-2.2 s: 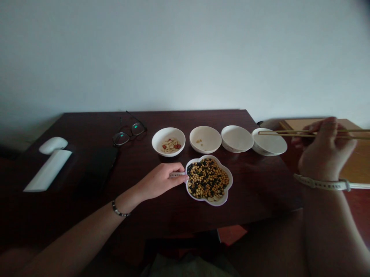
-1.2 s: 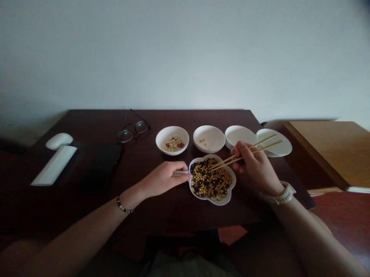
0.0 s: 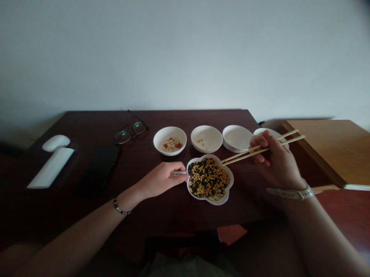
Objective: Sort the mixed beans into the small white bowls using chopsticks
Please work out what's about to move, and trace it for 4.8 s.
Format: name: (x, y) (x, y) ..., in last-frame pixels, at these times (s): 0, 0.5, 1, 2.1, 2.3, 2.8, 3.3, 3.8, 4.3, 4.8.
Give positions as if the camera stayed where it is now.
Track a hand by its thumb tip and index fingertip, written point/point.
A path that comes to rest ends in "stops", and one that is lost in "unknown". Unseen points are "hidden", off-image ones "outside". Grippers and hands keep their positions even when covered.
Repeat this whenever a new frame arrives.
pair of wooden chopsticks: (264, 148) (333, 141) (324, 140) (246, 155) (249, 153) (244, 155) (242, 156) (239, 155) (240, 156) (314, 137)
right hand: (263, 130)/(266, 147) (341, 124)/(332, 140) (327, 126)/(318, 138) (245, 137)/(244, 154) (244, 138)/(243, 155) (237, 141)/(236, 157) (238, 141)/(236, 156) (235, 141)/(233, 156) (240, 138)/(241, 154) (319, 118)/(314, 137)

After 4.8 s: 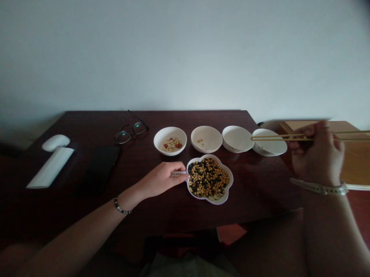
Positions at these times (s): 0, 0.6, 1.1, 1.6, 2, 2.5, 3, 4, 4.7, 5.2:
pair of wooden chopsticks: (311, 137) (318, 138) (231, 162) (231, 162) (236, 170) (247, 159) (251, 150) (254, 150) (251, 164) (246, 170)
right hand: (316, 119)/(312, 137) (320, 122)/(310, 137) (228, 148)/(226, 163) (229, 147)/(227, 163) (227, 156)/(231, 173) (244, 141)/(245, 159) (255, 131)/(256, 147) (242, 132)/(243, 153) (235, 154)/(240, 173) (230, 159)/(237, 179)

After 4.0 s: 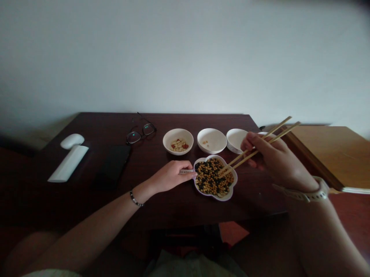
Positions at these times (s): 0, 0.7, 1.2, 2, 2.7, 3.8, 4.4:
pair of wooden chopsticks: (257, 148) (255, 161) (250, 166) (228, 131) (243, 164) (247, 163) (230, 130)
right hand: (246, 133)/(247, 151) (240, 152)/(244, 169) (236, 156)/(242, 174) (230, 116)/(231, 130) (235, 149)/(237, 166) (238, 148)/(240, 166) (233, 114)/(230, 130)

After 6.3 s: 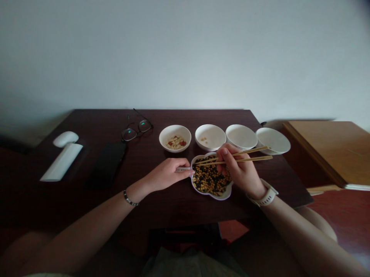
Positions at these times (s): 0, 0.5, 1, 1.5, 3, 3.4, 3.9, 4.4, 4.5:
pair of wooden chopsticks: (233, 158) (234, 158) (247, 152) (293, 134) (237, 153) (233, 154) stops
right hand: (221, 150)/(222, 164) (222, 148)/(222, 162) (241, 139)/(236, 154) (288, 120)/(277, 134) (230, 141)/(227, 156) (225, 142)/(224, 157) stops

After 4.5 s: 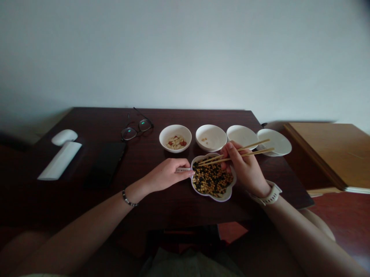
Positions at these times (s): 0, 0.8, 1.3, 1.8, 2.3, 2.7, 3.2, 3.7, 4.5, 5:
pair of wooden chopsticks: (235, 155) (234, 156) (237, 155) (234, 156) (235, 155) (237, 154) (290, 137) (253, 149) (235, 155) (235, 155)
right hand: (227, 144)/(225, 159) (228, 144)/(225, 158) (230, 143)/(226, 157) (225, 146)/(223, 159) (227, 144)/(225, 159) (231, 142)/(228, 157) (281, 122)/(276, 138) (248, 136)/(243, 151) (227, 145)/(225, 159) (227, 144)/(224, 158)

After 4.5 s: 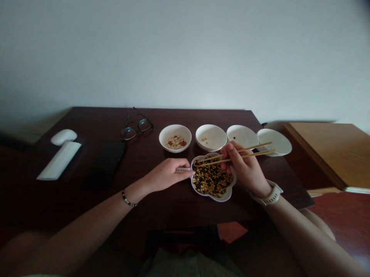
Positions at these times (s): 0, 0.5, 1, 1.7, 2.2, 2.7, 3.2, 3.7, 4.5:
pair of wooden chopsticks: (235, 155) (235, 155) (236, 155) (234, 156) (236, 155) (299, 135) (241, 153) (232, 158) (235, 157)
right hand: (227, 145)/(225, 159) (227, 144)/(224, 158) (228, 144)/(225, 158) (226, 145)/(223, 159) (230, 143)/(227, 158) (290, 120)/(283, 135) (237, 140)/(233, 154) (225, 148)/(222, 162) (226, 146)/(224, 161)

